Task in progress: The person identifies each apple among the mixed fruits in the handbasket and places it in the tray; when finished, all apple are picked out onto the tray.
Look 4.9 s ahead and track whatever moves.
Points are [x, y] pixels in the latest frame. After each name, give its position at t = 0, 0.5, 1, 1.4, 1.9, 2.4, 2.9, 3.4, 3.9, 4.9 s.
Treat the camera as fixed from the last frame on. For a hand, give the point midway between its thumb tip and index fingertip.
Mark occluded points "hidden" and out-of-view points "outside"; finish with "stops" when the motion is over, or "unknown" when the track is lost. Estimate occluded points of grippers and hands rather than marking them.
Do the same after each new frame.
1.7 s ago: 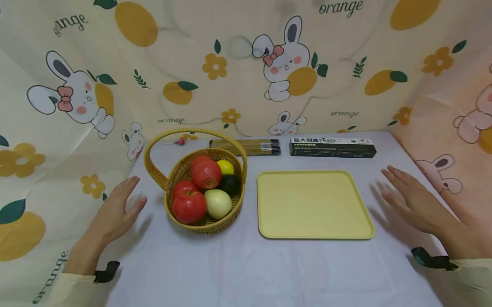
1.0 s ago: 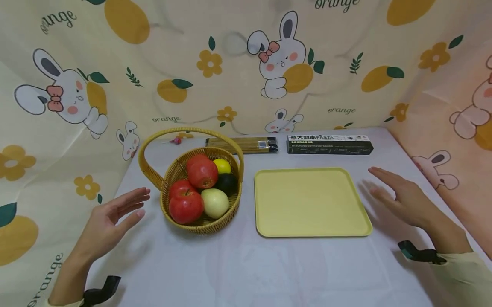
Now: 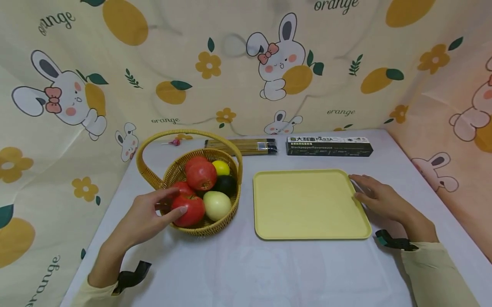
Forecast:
red apple: [188, 211] [188, 209] [185, 203] [207, 202] [244, 197] [283, 192] [316, 183] [330, 182] [337, 182] [338, 184]
left hand: [189, 200] [198, 205] [193, 198] [213, 199] [249, 194] [288, 188] [322, 180] [335, 178] [343, 180] [319, 193]

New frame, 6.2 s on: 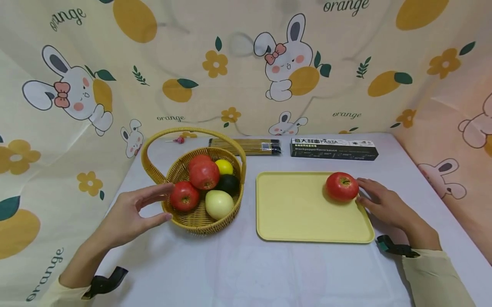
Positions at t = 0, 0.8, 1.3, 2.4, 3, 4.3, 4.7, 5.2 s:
red apple: [184, 196] [184, 196] [192, 193] [177, 194] [195, 187] [294, 180] [303, 181] [305, 183]
left hand: [180, 201] [192, 190] [201, 188] [188, 191] [202, 186] [300, 178] [310, 180] [312, 182]

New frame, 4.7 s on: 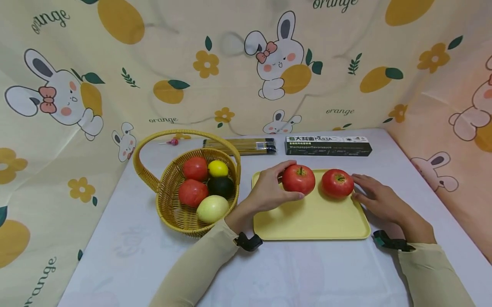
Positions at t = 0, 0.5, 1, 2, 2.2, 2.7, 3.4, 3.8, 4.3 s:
left hand: [305, 178] [307, 180] [307, 180] [269, 196] [242, 195] [193, 190] [198, 186] [201, 188] [202, 189]

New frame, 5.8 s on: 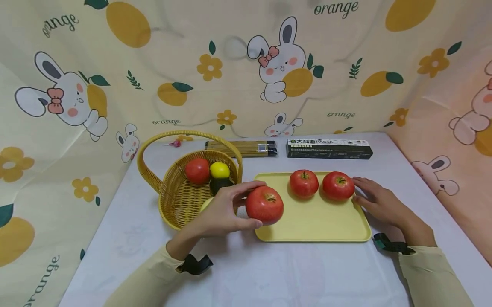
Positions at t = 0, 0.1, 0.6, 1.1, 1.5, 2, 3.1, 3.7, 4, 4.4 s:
red apple: [264, 206] [277, 208] [323, 214] [338, 217] stops
left hand: [269, 203] [281, 205] [327, 211] [343, 213] [344, 215] [341, 216] [249, 207] [200, 186] [199, 176] [203, 167]

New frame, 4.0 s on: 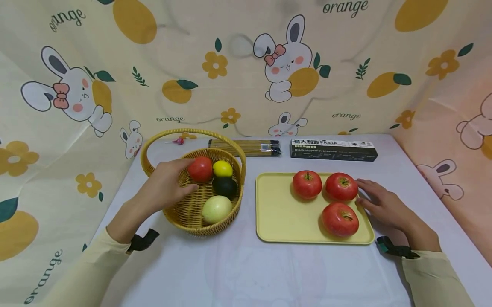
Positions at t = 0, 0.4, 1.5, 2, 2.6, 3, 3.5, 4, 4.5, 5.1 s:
red apple: [201, 170] [201, 169] [204, 169] [202, 170] [215, 183] [251, 199] [285, 208] [303, 212] [304, 215] [303, 217]
left hand: [202, 174] [207, 165] [210, 173] [211, 170] [219, 182] [254, 198] [288, 206] [306, 209] [307, 213] [307, 215]

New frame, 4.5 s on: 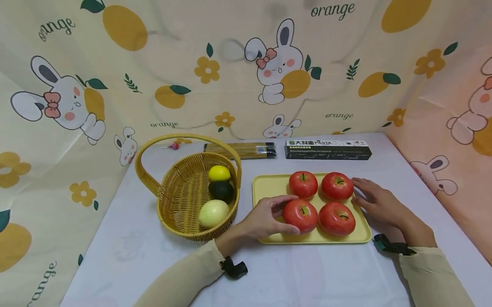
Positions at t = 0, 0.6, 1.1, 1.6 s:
left hand: [303, 214] [304, 216] [300, 213] [272, 197]
right hand: [352, 191] [353, 191] [353, 191] [360, 182]

